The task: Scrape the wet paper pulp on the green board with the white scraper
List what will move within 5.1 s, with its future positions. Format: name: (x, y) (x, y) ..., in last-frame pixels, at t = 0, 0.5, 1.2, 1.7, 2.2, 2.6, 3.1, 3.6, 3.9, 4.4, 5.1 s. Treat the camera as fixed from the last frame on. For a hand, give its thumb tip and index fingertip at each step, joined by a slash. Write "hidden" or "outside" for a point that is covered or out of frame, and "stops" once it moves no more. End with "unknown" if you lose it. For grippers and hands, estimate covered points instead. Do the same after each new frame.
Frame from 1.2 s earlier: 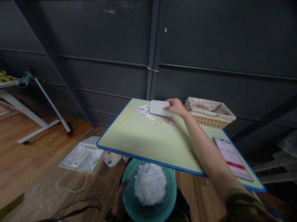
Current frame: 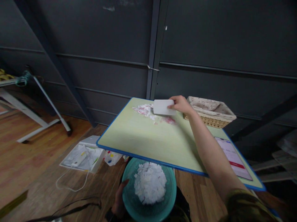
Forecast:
white plastic scraper: (164, 107) (164, 108) (159, 115) (153, 138) (157, 146) (167, 106) (162, 114) (159, 116) (159, 115) (170, 125) (157, 139)
teal plastic basket of paper pulp: (149, 189) (149, 189) (136, 188) (138, 189) (140, 189) (139, 190) (139, 193) (139, 192) (139, 192) (140, 192) (142, 193)
left hand: (131, 180)/(134, 173) (132, 181)/(134, 176) (114, 177)/(117, 175) (114, 174)/(119, 167) (115, 175)/(121, 168) (117, 175)/(120, 172) stops
right hand: (168, 108)/(166, 104) (169, 109)/(167, 105) (164, 115)/(162, 113) (161, 139)/(159, 134) (164, 144)/(162, 136) (172, 105)/(173, 101) (167, 112)/(167, 108) (164, 114)/(164, 110) (164, 114)/(165, 109) (166, 112)/(163, 114) (147, 127)/(147, 126)

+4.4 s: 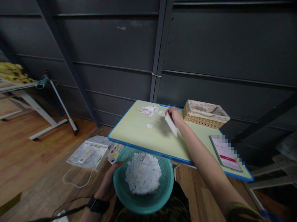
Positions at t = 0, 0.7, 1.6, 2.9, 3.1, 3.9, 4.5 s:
white plastic scraper: (171, 124) (159, 137) (165, 137) (159, 125) (156, 129) (151, 145) (154, 146)
teal plastic basket of paper pulp: (143, 180) (145, 181) (145, 180) (144, 178) (143, 176) stops
right hand: (167, 113)/(164, 114) (150, 126)/(150, 126) (151, 121)/(156, 126) (159, 122)/(161, 122) (160, 131)/(157, 129) (159, 149)/(150, 146) (161, 151)/(155, 146)

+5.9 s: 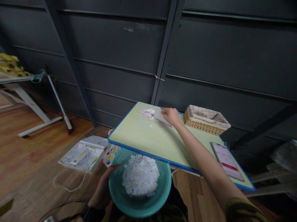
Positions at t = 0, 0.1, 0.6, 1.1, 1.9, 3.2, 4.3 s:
white plastic scraper: (162, 116) (163, 116) (162, 117) (160, 116) (164, 119) (160, 122) (154, 137)
left hand: (121, 168)/(123, 163) (121, 168)/(123, 163) (120, 169)/(121, 168) (119, 170)/(123, 167) (119, 170)/(123, 166) (120, 168)/(122, 166) (120, 167)/(121, 168)
right hand: (164, 112)/(162, 109) (165, 112)/(163, 109) (162, 112)/(160, 109) (161, 111)/(159, 108) (164, 113)/(162, 110) (160, 117)/(157, 115) (151, 130)/(148, 128)

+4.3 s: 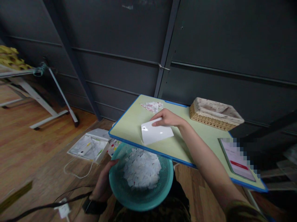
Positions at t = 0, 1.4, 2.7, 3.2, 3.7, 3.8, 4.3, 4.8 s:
white plastic scraper: (156, 132) (166, 105) (166, 120) (167, 119) (166, 118) (166, 118) (170, 120) (171, 120)
right hand: (154, 125)/(150, 123) (171, 102)/(169, 99) (159, 112)/(157, 111) (161, 108)/(159, 108) (159, 105)/(159, 106) (159, 105)/(159, 107) (161, 109)/(162, 110) (163, 110)/(162, 112)

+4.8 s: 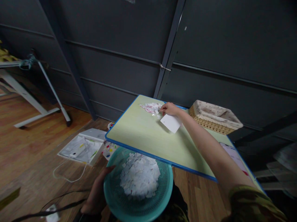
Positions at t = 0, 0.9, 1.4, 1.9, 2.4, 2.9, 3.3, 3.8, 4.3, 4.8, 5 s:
white plastic scraper: (171, 123) (168, 120) (173, 122) (165, 110) (169, 115) (166, 120) (159, 120) (145, 152) (163, 116) (165, 120) (166, 120)
teal plastic basket of paper pulp: (138, 184) (138, 184) (139, 184) (138, 185) (140, 185) (141, 183) (141, 178) (138, 179) (140, 181) stops
left hand: (116, 168)/(119, 165) (117, 168)/(119, 167) (117, 167)/(120, 162) (117, 168)/(120, 164) (119, 168)/(121, 168) (120, 167)/(122, 166) (123, 166)/(123, 165) (117, 167)/(121, 164) (119, 167)/(121, 166) stops
right hand: (162, 111)/(161, 114) (168, 99)/(168, 108) (173, 115)/(176, 116) (161, 104)/(164, 104) (167, 108)/(171, 109) (164, 112)/(168, 113) (155, 115)/(159, 114) (143, 151)/(149, 149) (163, 112)/(167, 113) stops

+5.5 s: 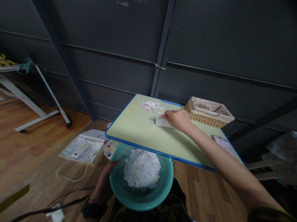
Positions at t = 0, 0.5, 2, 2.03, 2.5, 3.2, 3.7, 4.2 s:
white plastic scraper: (165, 122) (162, 126) (167, 118) (168, 119) (172, 139) (199, 119) (193, 126) (173, 148)
teal plastic basket of paper pulp: (142, 176) (142, 175) (143, 176) (144, 175) (149, 177) (148, 179) (149, 180) hidden
left hand: (122, 162)/(124, 161) (123, 162)/(124, 161) (124, 161)/(125, 163) (124, 161)/(125, 163) (129, 162)/(133, 157) (129, 163)/(128, 155) (131, 164)/(127, 156) unknown
right hand: (162, 115)/(167, 116) (160, 120)/(165, 122) (166, 112)/(171, 113) (166, 112)/(171, 113) (175, 138)/(179, 138) (200, 114)/(204, 115) (195, 124)/(198, 126) (179, 150)/(183, 152)

